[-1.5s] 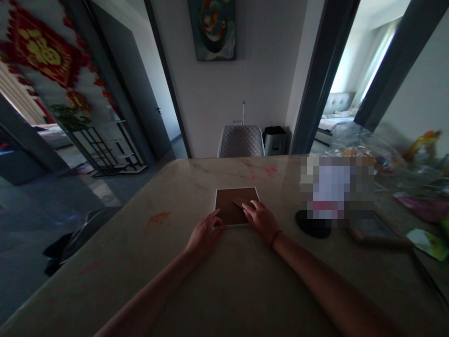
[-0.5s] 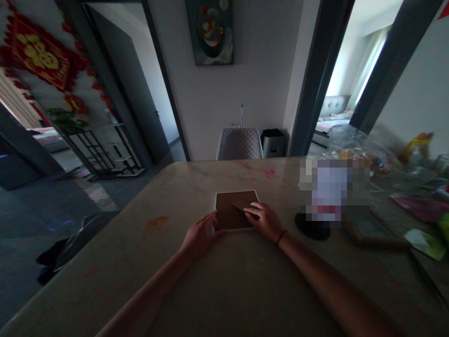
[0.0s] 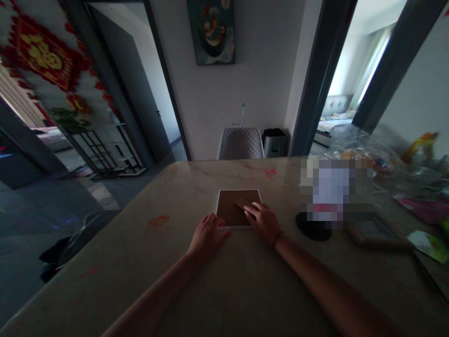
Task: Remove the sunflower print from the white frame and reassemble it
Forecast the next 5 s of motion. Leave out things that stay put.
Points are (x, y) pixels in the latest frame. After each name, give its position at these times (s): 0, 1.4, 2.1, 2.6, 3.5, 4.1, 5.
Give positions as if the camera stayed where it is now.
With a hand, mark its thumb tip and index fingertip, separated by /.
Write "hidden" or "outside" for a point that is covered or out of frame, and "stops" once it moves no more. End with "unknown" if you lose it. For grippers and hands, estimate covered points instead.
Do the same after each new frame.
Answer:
brown backing board with stand: (239, 207) (240, 212) (241, 214) (240, 214) (239, 213) (235, 214) (227, 214)
white picture frame: (239, 209) (241, 213) (241, 215) (240, 216) (242, 214) (242, 215) (249, 214)
left hand: (229, 233)/(225, 228) (229, 237)/(230, 238) (223, 227)/(224, 219) (218, 226)/(220, 216) (231, 236)/(221, 212) (223, 224)/(217, 210) (206, 223)/(215, 215)
right hand: (247, 212)/(244, 207) (247, 216)/(252, 207) (247, 213)/(252, 211) (246, 214)/(250, 212) (246, 212)/(248, 209) (241, 212)/(241, 208) (267, 205)/(265, 199)

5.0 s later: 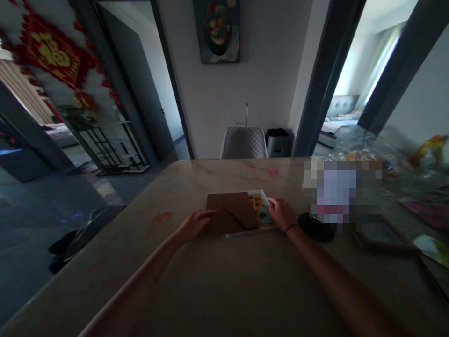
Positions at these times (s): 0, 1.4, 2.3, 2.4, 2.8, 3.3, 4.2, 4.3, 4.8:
brown backing board with stand: (230, 213) (198, 207) (181, 206) stops
sunflower print: (258, 208) (253, 208) (251, 207) (249, 208) (247, 210) (247, 210) (248, 206) stops
left hand: (209, 220)/(218, 213) (204, 213)/(205, 203) (201, 214)/(200, 205) (202, 213)/(202, 205) (229, 232)/(231, 219) (230, 234)/(233, 222) (230, 232)/(229, 215) stops

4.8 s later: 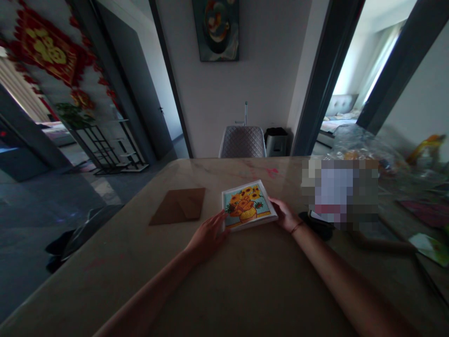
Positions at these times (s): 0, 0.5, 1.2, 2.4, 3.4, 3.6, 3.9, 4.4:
white picture frame: (248, 206) (247, 206) (234, 208) (234, 211) (239, 206) (238, 208) (234, 209) (234, 209)
sunflower print: (247, 205) (246, 204) (234, 204) (232, 200) (223, 196) (225, 197) (240, 203) (244, 206)
left hand: (228, 231)/(227, 215) (229, 231)/(229, 216) (232, 226)/(232, 217) (223, 224)/(224, 223) (212, 217)/(208, 214) (217, 220)/(214, 215) (227, 228)/(230, 225) (227, 226)/(231, 221)

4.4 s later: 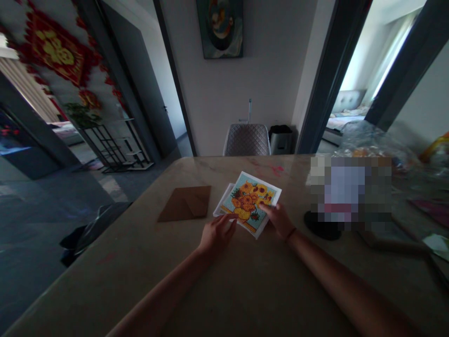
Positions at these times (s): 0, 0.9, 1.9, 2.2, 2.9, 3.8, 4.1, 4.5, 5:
sunflower print: (250, 203) (241, 202) (231, 203) (234, 208) (243, 217) (235, 201) (234, 221) (239, 218) (224, 200)
left hand: (234, 223)/(238, 219) (225, 211)/(225, 211) (226, 223)/(241, 212) (226, 227)/(241, 217) (228, 232)/(240, 223) (192, 199)/(205, 200) unknown
right hand: (258, 204)/(259, 202) (261, 202)/(256, 203) (252, 214)/(254, 216) (264, 215)/(259, 216) (266, 206)/(258, 198) (259, 213)/(264, 221) (262, 217)/(267, 221) (262, 203)/(263, 208) (255, 207)/(251, 207)

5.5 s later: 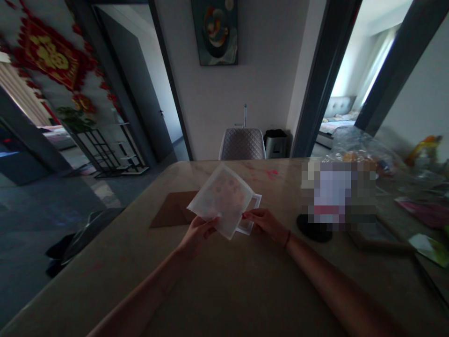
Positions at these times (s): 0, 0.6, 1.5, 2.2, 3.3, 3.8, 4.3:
white picture frame: (238, 211) (238, 211) (238, 211) (241, 208) (243, 208) (244, 208) (248, 210)
sunflower print: (222, 200) (233, 205) (238, 195) (246, 201) (252, 195) (250, 199) hidden
right hand: (246, 215)/(244, 219) (257, 205)/(253, 204) (259, 203)/(260, 204) (268, 202)/(264, 202) (275, 200)/(272, 202) (273, 200)/(270, 202) unknown

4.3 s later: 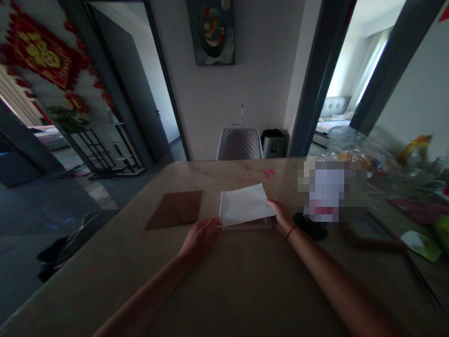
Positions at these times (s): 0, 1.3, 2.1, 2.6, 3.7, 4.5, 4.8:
brown backing board with stand: (176, 209) (176, 209) (176, 208) (176, 206) (208, 198) (237, 209) (236, 208)
left hand: (220, 229)/(222, 226) (225, 238)/(231, 233) (197, 219)/(196, 210) (189, 217)/(195, 213) (202, 221)/(213, 209) (216, 220)/(213, 205) (214, 218)/(213, 215)

